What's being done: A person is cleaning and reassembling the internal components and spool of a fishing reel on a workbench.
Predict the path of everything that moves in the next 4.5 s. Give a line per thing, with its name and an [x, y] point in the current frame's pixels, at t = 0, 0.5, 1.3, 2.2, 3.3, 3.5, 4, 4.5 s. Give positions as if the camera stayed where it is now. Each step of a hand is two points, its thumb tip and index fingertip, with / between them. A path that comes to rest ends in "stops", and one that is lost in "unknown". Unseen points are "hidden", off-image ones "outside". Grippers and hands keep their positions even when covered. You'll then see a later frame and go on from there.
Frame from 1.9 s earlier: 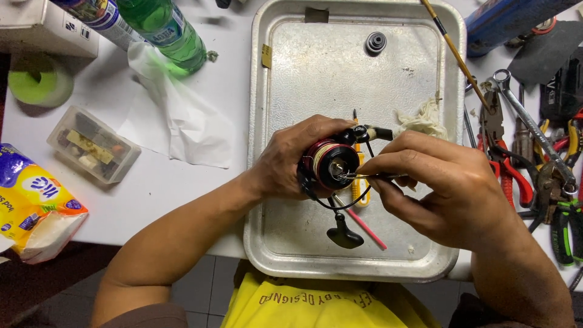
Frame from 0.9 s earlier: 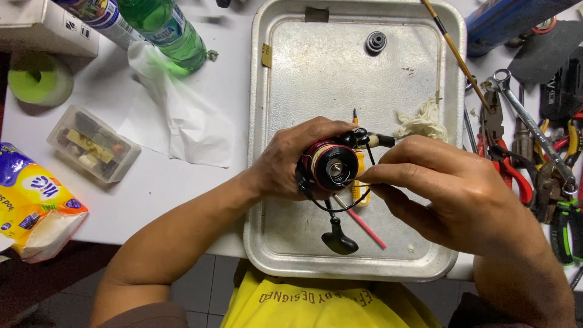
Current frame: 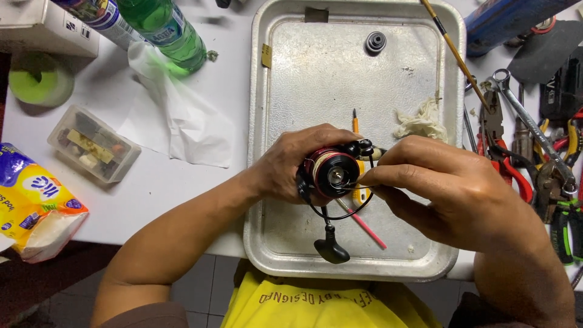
black and red fishing reel: [331, 173] [330, 173] [328, 166] [329, 167] [330, 170] [331, 169] [328, 166] [322, 162]
metal tweezers: [365, 186] [362, 182] [362, 170] [350, 178] [349, 185] [343, 183] [342, 177] [338, 175]
left hand: [341, 190]/[358, 139] [343, 192]/[356, 140] [346, 188]/[350, 127] [346, 189]/[352, 127] [345, 184]/[352, 131] [346, 185]/[350, 129] [347, 183]/[348, 123] [338, 177]/[340, 119]
right hand: [376, 191]/[364, 174] [371, 185]/[358, 170] [366, 175]/[355, 163] [367, 188]/[358, 170] [369, 195]/[355, 179] [361, 192]/[350, 175] [358, 199]/[351, 174] [353, 183]/[345, 171]

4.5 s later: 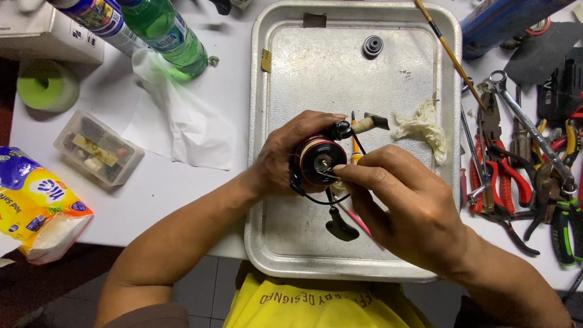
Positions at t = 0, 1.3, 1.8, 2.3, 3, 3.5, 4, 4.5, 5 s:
metal tweezers: [334, 174] [357, 176] [353, 171] [353, 170] [347, 160] [345, 158] [345, 159] [343, 157] [340, 155]
right hand: [349, 182]/[341, 171] [361, 182]/[351, 165] [368, 175]/[356, 163] [369, 175]/[358, 160] [362, 167]/[357, 155] [360, 169]/[355, 156] [361, 166]/[356, 156] [359, 169]/[353, 156] [356, 169]/[349, 154]

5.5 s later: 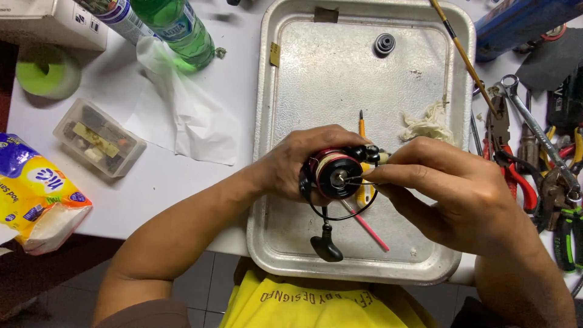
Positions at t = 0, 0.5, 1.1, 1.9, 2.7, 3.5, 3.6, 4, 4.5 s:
metal tweezers: [366, 180] [362, 196] [358, 194] [357, 185] [355, 179] [351, 169] [351, 170] [365, 176] [358, 174]
left hand: [340, 195]/[365, 143] [339, 208]/[370, 157] [338, 204]/[368, 157] [336, 198]/[364, 148] [338, 189]/[362, 139] [341, 186]/[356, 130] [344, 188]/[358, 130] [342, 187]/[358, 132] [349, 188]/[360, 132]
right hand: [384, 185]/[371, 172] [378, 199]/[363, 188] [375, 197]/[362, 187] [374, 182]/[361, 177] [374, 179]/[362, 169] [369, 173]/[359, 163] [368, 174]/[361, 164] [385, 181]/[374, 172] [378, 183]/[368, 169]

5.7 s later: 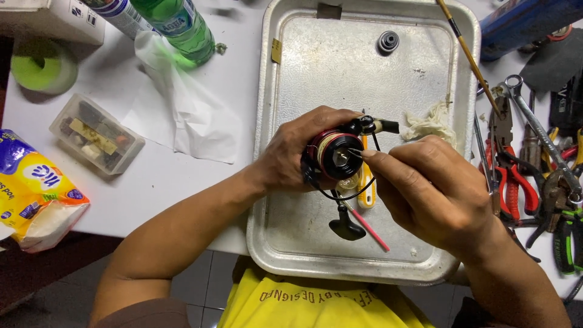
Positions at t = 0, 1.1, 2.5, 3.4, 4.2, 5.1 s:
black and red fishing reel: [334, 157] [330, 149] [302, 154] [319, 169] [326, 188] [325, 189]
metal tweezers: [359, 154] [365, 141] [414, 153] [425, 147] [363, 181] [349, 182]
left hand: [351, 174]/[358, 116] [347, 172]/[352, 113] [306, 188]/[349, 132] [323, 201]/[347, 167] [318, 225]/[350, 196] [320, 224]/[349, 199]
right hand: [374, 168]/[371, 153] [382, 148]/[378, 139] [425, 156]/[428, 152] [423, 156]/[435, 148] [363, 185]/[361, 171] [363, 193]/[358, 178]

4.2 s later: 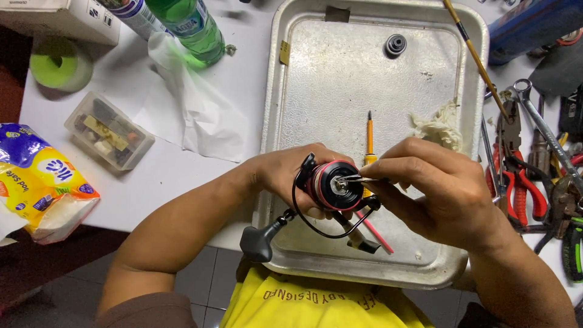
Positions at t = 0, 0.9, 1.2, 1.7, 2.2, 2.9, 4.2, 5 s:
black and red fishing reel: [332, 187] [331, 188] [334, 181] [323, 163] [324, 163] [337, 155] [345, 151] [344, 163]
metal tweezers: [369, 179] [356, 180] [362, 176] [416, 130] [414, 127] [409, 131] [430, 162] [430, 162]
black round drag knob: [395, 45] [395, 45] [395, 45] [395, 45] [395, 45] [395, 45] [404, 140] [376, 165]
left hand: [323, 223]/[356, 195] [325, 221]/[354, 199] [324, 216]/[351, 195] [313, 194]/[353, 181] [312, 191]/[353, 181] [329, 189]/[351, 146] [350, 186]/[355, 127] [350, 195]/[359, 143]
right hand: [369, 183]/[367, 169] [368, 191]/[364, 176] [370, 184]/[369, 170] [405, 135]/[411, 125] [407, 131]/[410, 123] [407, 114]/[422, 104] [399, 156]/[403, 123] [375, 188]/[381, 153]

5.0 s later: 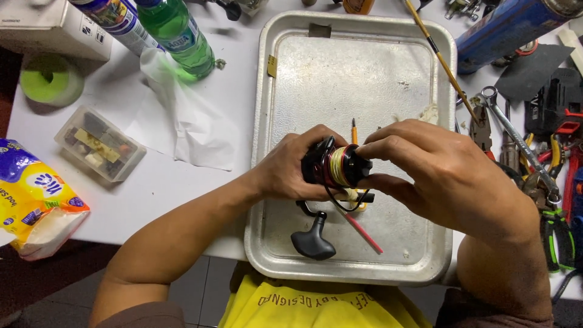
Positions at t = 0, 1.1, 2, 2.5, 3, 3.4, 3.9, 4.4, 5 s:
black and red fishing reel: [332, 166] [322, 154] [319, 146] [334, 122] [345, 117] [348, 107] [345, 123] [344, 127] [352, 134]
black round drag knob: [361, 165] [351, 148] [353, 142] [369, 117] [378, 116] [383, 102] [379, 123] hidden hidden
crumpled off-white tissue: [426, 115] hidden hidden hidden hidden hidden [424, 135] [394, 108] [395, 113]
left hand: [339, 196]/[345, 146] [337, 186]/[336, 138] [329, 181]/[336, 135] [346, 158]/[353, 114] [358, 153]/[363, 114] [366, 142]/[355, 106] [355, 160]/[352, 115] [355, 162]/[355, 105] [372, 166]/[366, 109]
right hand: [361, 187]/[365, 154] [343, 169]/[379, 152] [357, 167]/[366, 129] [375, 125]/[398, 123] [383, 113]/[399, 116] [386, 91]/[410, 108] [414, 122]/[425, 125] [385, 133]/[408, 105] [402, 126]/[412, 122]

